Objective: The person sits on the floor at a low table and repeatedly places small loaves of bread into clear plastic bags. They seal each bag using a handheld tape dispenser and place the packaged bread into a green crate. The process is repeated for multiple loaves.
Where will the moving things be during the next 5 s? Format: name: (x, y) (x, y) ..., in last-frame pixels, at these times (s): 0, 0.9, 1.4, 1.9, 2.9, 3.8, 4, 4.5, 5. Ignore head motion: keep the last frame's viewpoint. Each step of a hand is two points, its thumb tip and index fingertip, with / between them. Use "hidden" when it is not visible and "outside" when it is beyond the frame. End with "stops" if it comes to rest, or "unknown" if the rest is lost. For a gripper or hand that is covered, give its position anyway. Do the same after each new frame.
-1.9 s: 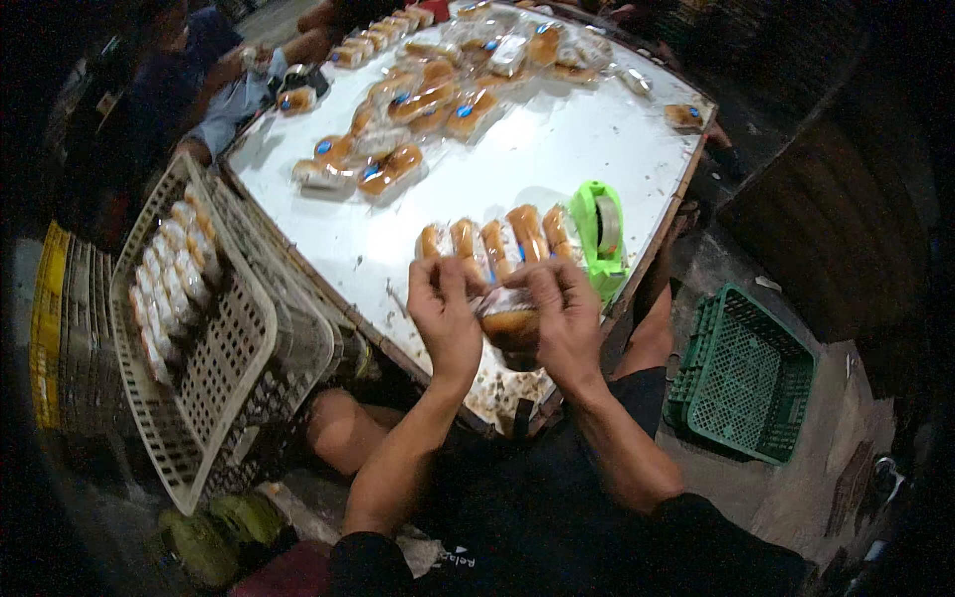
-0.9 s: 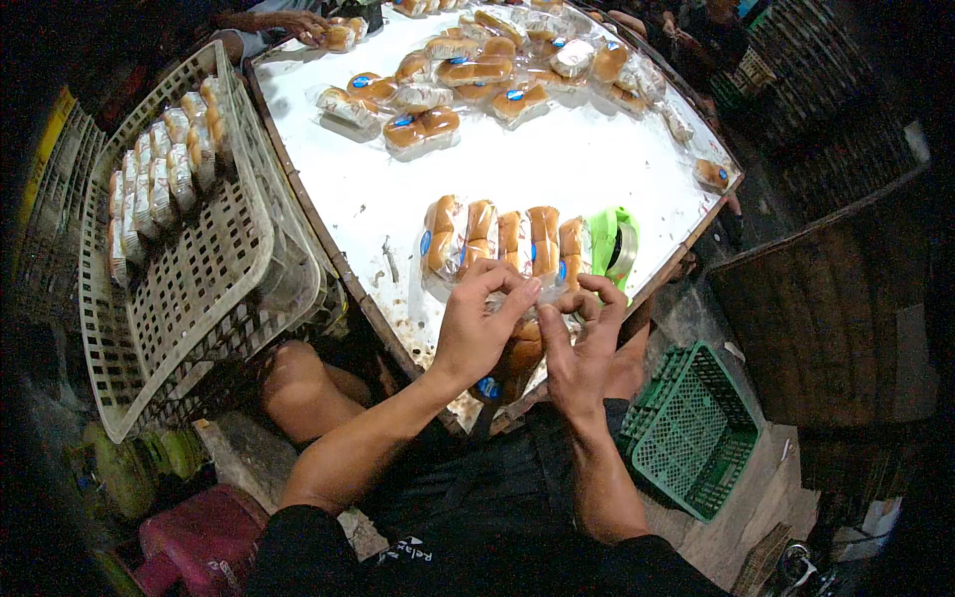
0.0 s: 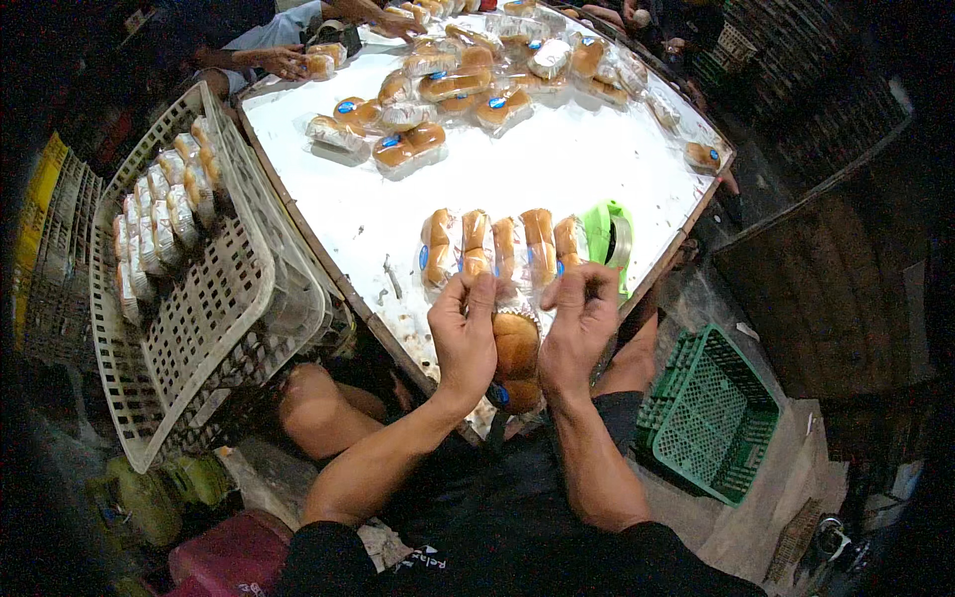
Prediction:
bagged bread loaf: (515, 355) (513, 356) (523, 321) (515, 326) (371, 217) (407, 246) stops
bagged bread loaf: (409, 148) (409, 148) (409, 148) (409, 148) (409, 148) (467, 296) (489, 303) (513, 327) (500, 324)
left hand: (489, 277)/(499, 290) (517, 280)/(510, 287) (518, 292)/(508, 302) (508, 290)/(493, 267) (423, 229)/(362, 204) (428, 238)/(432, 239) (511, 314)/(473, 306) (472, 264)/(468, 273) (489, 273)/(496, 279)
right hand: (558, 273)/(563, 269) (526, 303)/(530, 279) (547, 298)/(553, 293) (620, 270)/(623, 283) (436, 205)/(458, 198) (478, 253)/(481, 240) (540, 295)/(544, 293) (569, 270)/(562, 268) (539, 268)/(547, 237)

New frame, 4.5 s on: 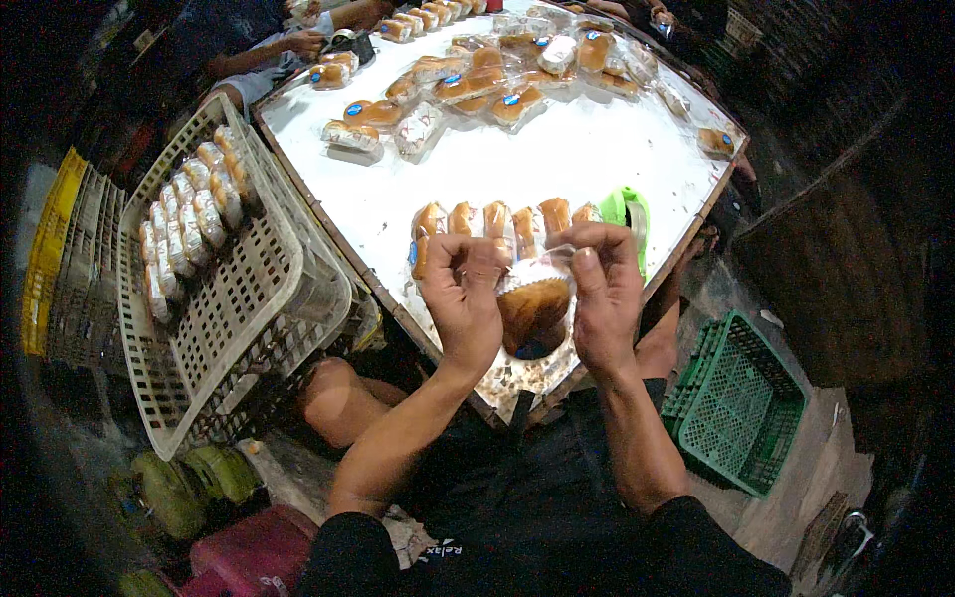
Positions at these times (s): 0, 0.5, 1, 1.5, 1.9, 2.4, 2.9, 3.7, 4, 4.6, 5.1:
bagged bread loaf: (428, 231) (428, 231) (428, 231) (428, 231) (428, 231) (428, 231) (428, 231) (397, 113) (154, 317) (195, 363) (195, 363)
bagged bread loaf: (533, 306) (522, 302) (522, 334) (516, 321) (529, 319) (523, 317) (380, 213) (350, 118) (130, 343) (179, 379) (179, 379)
row of bagged bread loaves: (528, 231) (528, 231) (528, 231) (528, 231) (528, 231) (528, 231) (528, 231) (532, 113) (204, 269) (241, 297) (241, 297)
left hand: (490, 243)/(487, 254) (507, 253)/(515, 260) (514, 263)/(510, 274) (509, 268)/(490, 263) (515, 269)/(502, 264) (509, 272)/(495, 267) (408, 230)/(358, 206) (386, 118)/(364, 117) (134, 324)/(146, 323) (191, 283)/(197, 294) (248, 254)/(227, 225)
right hand: (583, 246)/(576, 245) (554, 245)/(560, 217) (528, 285)/(537, 266) (612, 262)/(628, 259) (637, 285)/(633, 299) (528, 283)/(537, 258) (501, 237)/(524, 195) (553, 68)/(547, 53) (192, 214)/(208, 195) (230, 252)/(248, 226) (480, 105)/(505, 67)

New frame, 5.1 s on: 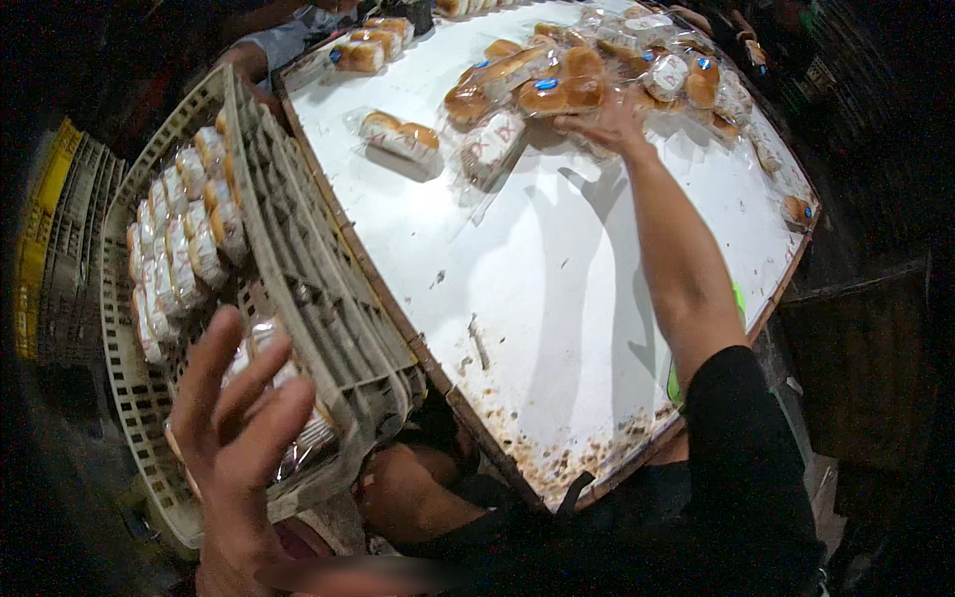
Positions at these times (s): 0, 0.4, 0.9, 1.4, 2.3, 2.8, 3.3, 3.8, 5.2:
bagged bread loaf: (624, 104) (629, 246) (627, 398) (709, 479) (670, 469) (646, 483) (640, 441) (634, 429) (683, 314)
bagged bread loaf: (561, 96) (568, 214) (486, 394) (486, 394) (486, 394) (486, 394) (486, 394) (486, 394) (490, 412)
left hand: (260, 399)/(217, 326) (606, 422)/(598, 317) (614, 368)/(590, 372) (695, 456)/(685, 443) (671, 402)/(658, 388) (670, 402)/(652, 405) (635, 389)/(620, 359) (635, 375)/(615, 344) (473, 423)/(508, 340)
right hand: (566, 122)/(601, 79) (596, 289)/(592, 255) (602, 393)/(639, 360) (718, 481)/(722, 478) (725, 406)/(727, 379) (677, 426)/(688, 406) (715, 384)/(726, 372) (684, 394)/(672, 401) (689, 441)/(693, 424)

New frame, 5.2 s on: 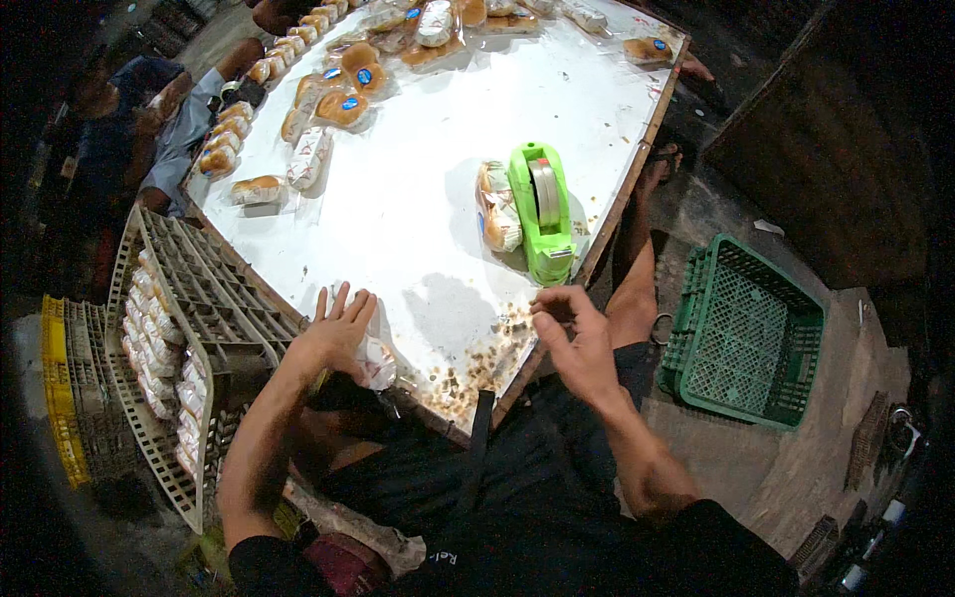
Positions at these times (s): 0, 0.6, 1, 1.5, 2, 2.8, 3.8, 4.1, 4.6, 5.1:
bagged bread loaf: (497, 206) (497, 206) (497, 206) (497, 206) (497, 206) (497, 206) (497, 206) (497, 206) (482, 210) (478, 204)
bagged bread loaf: (363, 355) (477, 307) (367, 326) (316, 300) (353, 347) (396, 357) (418, 325) (407, 323) (401, 214) (450, 206)
left hand: (373, 373)/(376, 296) (363, 247)/(417, 255) (349, 282)/(363, 260) (307, 277)/(306, 288) (333, 293)/(329, 280) (382, 282)/(391, 283) (388, 269)/(386, 272) (395, 279)/(386, 278) (431, 201)/(399, 197) (285, 260)/(274, 262)
right hand: (539, 317)/(546, 298) (481, 306)/(511, 235) (428, 282)/(430, 268) (415, 247)/(422, 249) (400, 263)/(401, 266) (407, 297)/(413, 288) (477, 289)/(474, 297) (413, 292)/(426, 257) (460, 196)/(471, 179) (318, 222)/(316, 206)

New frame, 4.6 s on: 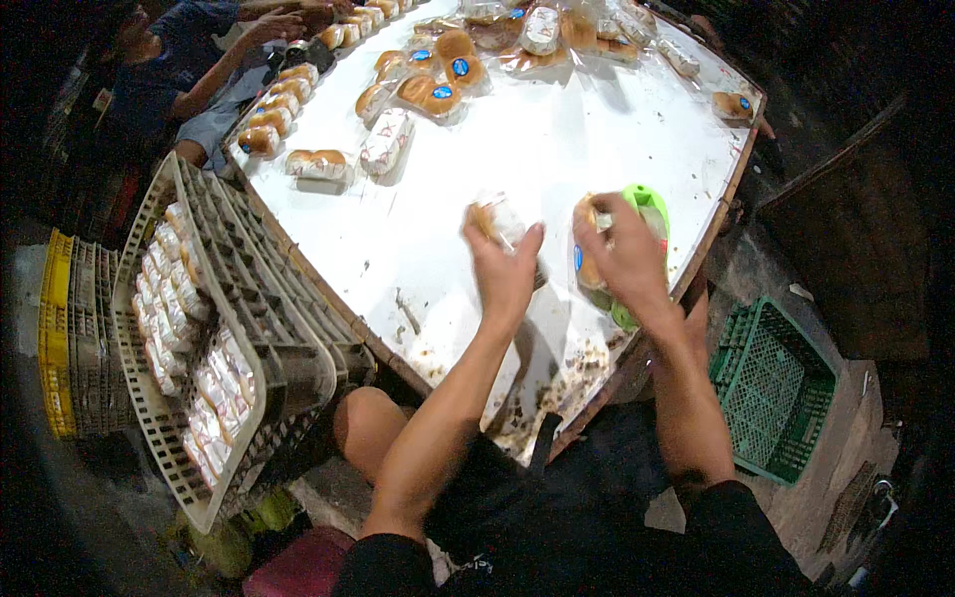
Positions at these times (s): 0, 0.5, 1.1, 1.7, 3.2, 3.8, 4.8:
bagged bread loaf: (503, 231) (556, 243) stops
bagged bread loaf: (386, 142) (386, 142) (508, 356) (537, 356) (544, 344) (530, 348) (407, 224)
bagged bread loaf: hidden (485, 194) (485, 194) (485, 194) (485, 194) (485, 194) (533, 226)
left hand: (540, 225)/(496, 210) (359, 255)/(338, 252) (462, 287)/(480, 286) (470, 302)/(481, 305) (526, 302)/(507, 293) (507, 300)/(496, 299) (415, 215)/(391, 220)
right hand: (577, 229)/(585, 212) (388, 215)/(387, 196) (537, 318)/(539, 303) (602, 342)/(588, 340) (657, 284)/(670, 283) (549, 341)/(546, 336) (564, 254)/(578, 219)

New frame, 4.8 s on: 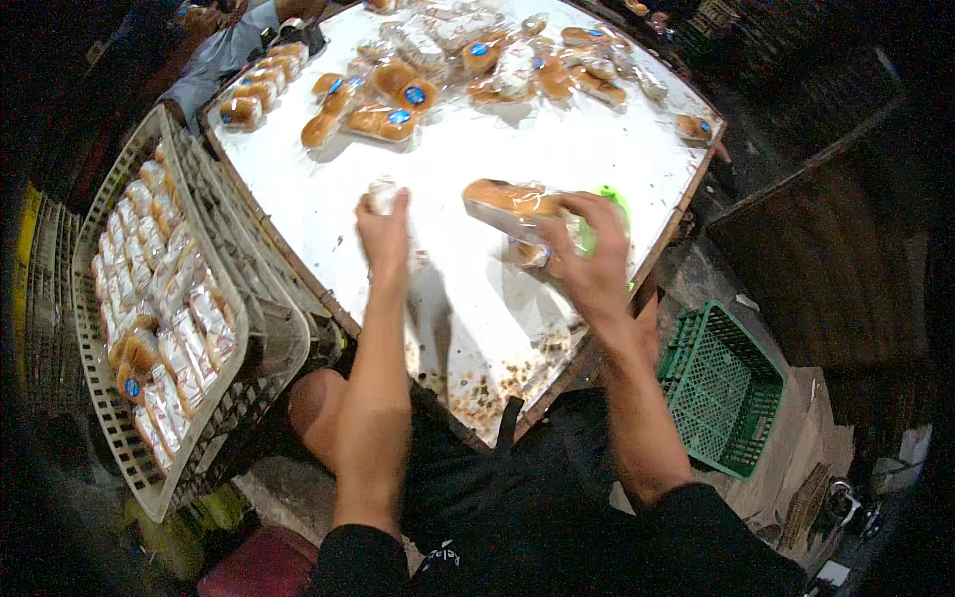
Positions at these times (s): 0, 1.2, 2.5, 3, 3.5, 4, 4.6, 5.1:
bagged bread loaf: (384, 201) (499, 219) stops
bagged bread loaf: (512, 206) (523, 314) (505, 351) (517, 335) (505, 328) (505, 316) (422, 228) (462, 223)
left hand: (398, 190)/(368, 197) (468, 278)/(474, 271) (496, 269)/(493, 282) (513, 289)/(493, 264) (498, 274)/(487, 262) (488, 276)/(477, 264) (454, 200)/(415, 185) (434, 192)/(412, 192)
right hand: (542, 230)/(556, 200) (576, 290)/(583, 293) (517, 308)/(524, 287) (613, 284)/(625, 277) (615, 258)/(620, 265) (503, 293)/(526, 263) (618, 244)/(624, 228) (658, 400)/(672, 411)

